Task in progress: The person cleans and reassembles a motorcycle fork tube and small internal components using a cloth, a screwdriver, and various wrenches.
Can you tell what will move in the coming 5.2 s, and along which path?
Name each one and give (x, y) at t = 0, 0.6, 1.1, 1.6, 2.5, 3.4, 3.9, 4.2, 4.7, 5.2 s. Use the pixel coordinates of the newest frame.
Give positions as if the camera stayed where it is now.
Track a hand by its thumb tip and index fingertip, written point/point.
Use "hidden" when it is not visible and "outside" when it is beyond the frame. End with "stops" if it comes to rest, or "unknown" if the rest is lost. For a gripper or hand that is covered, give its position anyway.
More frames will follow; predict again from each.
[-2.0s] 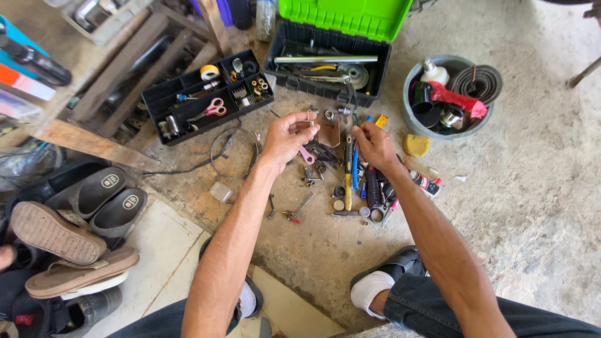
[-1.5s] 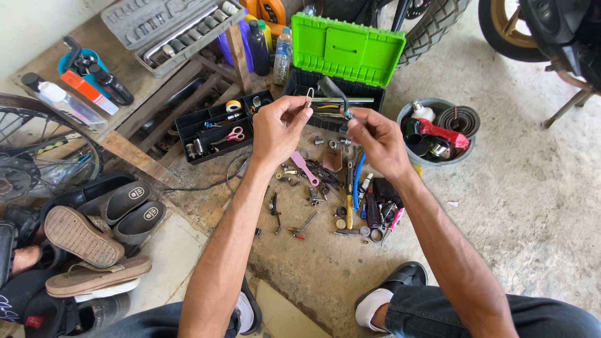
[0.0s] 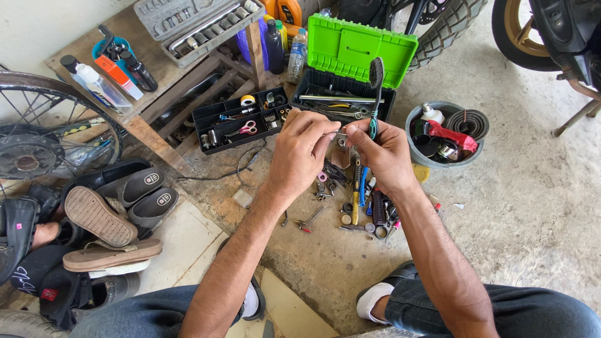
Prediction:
small metal cylinder with wire hook: (338, 134) (344, 136) (335, 110) (315, 97) (332, 117) (337, 129) (327, 117) (324, 116) (335, 133) (313, 156)
teal and black toothbrush: (375, 115) (387, 114) (350, 135) (372, 123) (389, 114) (358, 140) (352, 127) (376, 117) (378, 123) (343, 176)
left hand: (332, 134)/(335, 123) (338, 149)/(333, 142) (331, 128)/(333, 116) (315, 120)/(317, 94) (329, 131)/(332, 118) (338, 135)/(338, 128) (322, 127)/(326, 120) (321, 126)/(322, 121) (332, 140)/(333, 138) (313, 160)/(316, 157)
right hand: (351, 128)/(346, 131) (360, 126)/(355, 127) (349, 143)/(341, 138) (372, 129)/(365, 122) (376, 123)/(361, 120) (334, 148)/(329, 149) (354, 132)/(347, 138) (375, 128)/(360, 138) (377, 132)/(363, 146) (349, 177)/(351, 177)

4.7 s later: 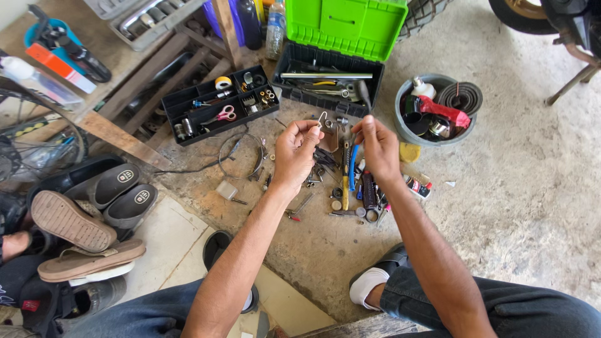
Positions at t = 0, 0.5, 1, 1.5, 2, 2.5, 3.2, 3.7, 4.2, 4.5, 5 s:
small metal cylinder with wire hook: (320, 121) (300, 142) (307, 149) (322, 152) (315, 142) (333, 118) (320, 129) (302, 115) (290, 105) (320, 126) (327, 129)
teal and black toothbrush: (368, 110) (333, 161) (328, 183) stops
black cloth: (386, 169) (386, 169) (386, 169) (376, 170) (380, 158) (383, 119) (348, 153) (374, 123) (343, 144) (341, 159) (351, 161)
left hand: (317, 130)/(319, 127) (300, 146)/(303, 143) (307, 153)/(308, 151) (322, 156)/(324, 154) (313, 148)/(317, 145) (334, 120)/(336, 114) (324, 133)/(322, 124) (302, 119)/(299, 110) (303, 114)/(299, 108) (324, 131)/(325, 124) (333, 137)/(334, 130)
right hand: (367, 118)/(353, 133) (339, 160)/(341, 159) (336, 168)/(342, 160) (356, 174)/(364, 160) (378, 160)/(379, 151) (377, 117)/(371, 102) (333, 137)/(333, 112) (390, 98)/(390, 84) (339, 125)/(343, 95) (331, 139)/(336, 119) (352, 139)/(348, 127)

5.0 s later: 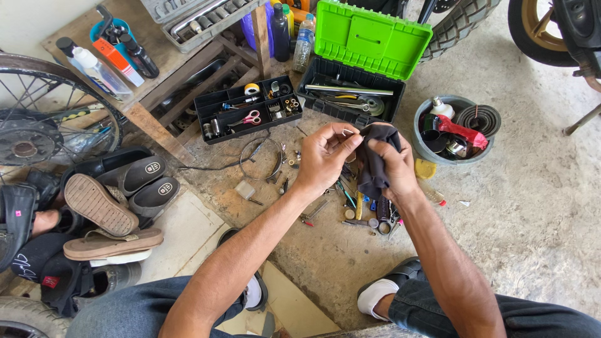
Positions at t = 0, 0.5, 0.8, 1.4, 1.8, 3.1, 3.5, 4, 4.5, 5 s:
small metal cylinder with wire hook: (351, 133) (345, 131) (346, 131) (350, 139) (347, 136) (269, 102) (251, 102) (250, 100) (253, 100) hidden
black cloth: (377, 157) (387, 153) (380, 151) (386, 169) (387, 182) stops
left hand: (357, 142)/(357, 135) (353, 135)/(351, 133) (350, 136)/(350, 134) (354, 143)/(355, 142) (347, 140)/(350, 138) (253, 106)/(251, 103) (242, 108)/(240, 109) (244, 105)/(241, 105) (247, 105)/(243, 102) (253, 104)/(248, 97)
right hand: (374, 145)/(371, 134) (398, 134)/(376, 140) (396, 133)/(372, 138) (386, 165)/(398, 162) (380, 163)/(393, 157) (285, 101)/(285, 103) (262, 101)/(264, 105) (259, 99)/(263, 98) (260, 100)/(260, 95) (278, 95)/(279, 91)

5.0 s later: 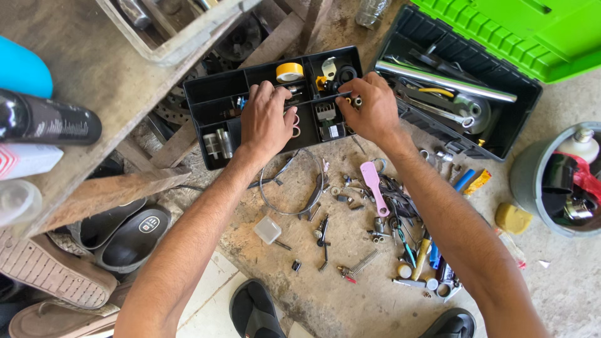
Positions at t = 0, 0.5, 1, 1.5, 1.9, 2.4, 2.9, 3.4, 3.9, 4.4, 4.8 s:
black cloth: (475, 243) (475, 243) (475, 243) (475, 243) (475, 243) (475, 243) (475, 243) (475, 243) (475, 243) (460, 228) (487, 237)
small white tube: (455, 231) (455, 231) (455, 231) (455, 231) (455, 231) (444, 215) (445, 219) (481, 251) (500, 273) (466, 246) (495, 257)
left hand: (295, 111)/(286, 97) (340, 141)/(333, 130) (424, 211)/(424, 214) (442, 240)/(438, 227) (426, 240)/(421, 232) (421, 241)/(411, 235) (415, 247)/(406, 243) (472, 273)/(457, 231) (506, 285)/(497, 277) (472, 251)/(471, 237) (492, 250)/(500, 246)
right hand: (341, 100)/(344, 92) (423, 138)/(429, 126) (577, 239)/(591, 226) (531, 283)/(534, 266) (477, 249)/(480, 237) (440, 222)/(447, 219) (437, 216)/(449, 222) (503, 248)/(496, 238) (527, 251)/(517, 230) (444, 230)/(463, 209) (489, 229)/(490, 208)

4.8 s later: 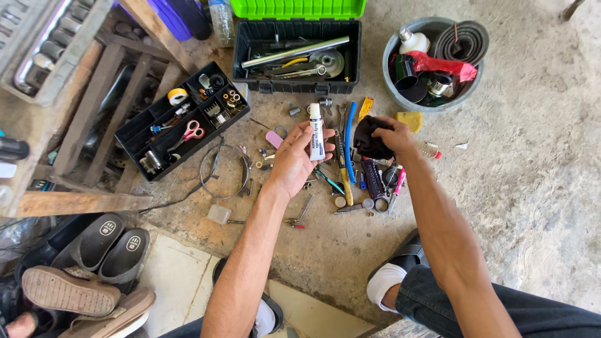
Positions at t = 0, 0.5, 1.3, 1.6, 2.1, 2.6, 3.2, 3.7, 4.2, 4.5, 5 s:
black cloth: (372, 138) (371, 144) (211, 238) (235, 255) (286, 228) (188, 267) (273, 232) (342, 163) (367, 125) (368, 129) (381, 133)
small white tube: (316, 132) (293, 147) (203, 166) (201, 177) (186, 204) (203, 184) (217, 167) (292, 148) (316, 140) (318, 139) (325, 139)
left hand: (309, 128)/(319, 124) (287, 132)/(301, 123) (203, 166)/(219, 143) (184, 162)/(202, 147) (157, 183)/(192, 157) (185, 187)/(205, 160) (189, 151)/(207, 131) (282, 129)/(293, 123) (310, 125)/(321, 122) (313, 121)/(323, 121) (322, 116)/(321, 112)
right hand: (373, 132)/(372, 117) (368, 127)/(361, 90) (229, 210)/(218, 177) (249, 230)/(237, 202) (291, 226)/(289, 168) (210, 225)/(189, 197) (279, 231)/(261, 204) (334, 167)/(328, 149) (365, 134)/(368, 115) (362, 149)/(366, 125) (337, 142)/(326, 142)

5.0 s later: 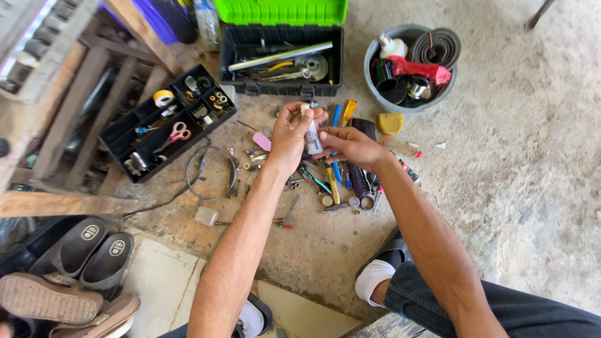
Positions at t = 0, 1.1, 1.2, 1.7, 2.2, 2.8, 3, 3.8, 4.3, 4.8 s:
small white tube: (311, 132) (29, 169) outside outside outside outside outside outside stops
left hand: (308, 110)/(307, 107) (134, 178)/(118, 174) (103, 172)/(90, 170) (5, 151)/outside (35, 159)/(20, 147) (65, 157)/(50, 147) (62, 154)/(46, 145) (61, 153)/(46, 145) (81, 144)/(57, 133) (173, 131)/(154, 132)
right hand: (322, 135)/(312, 137) (106, 176)/(100, 162) (72, 169)/(67, 153) outside outside (23, 123)/(3, 108) (26, 122)/(14, 109) (26, 116)/outside (87, 103)/(69, 72) (248, 104)/(248, 80)

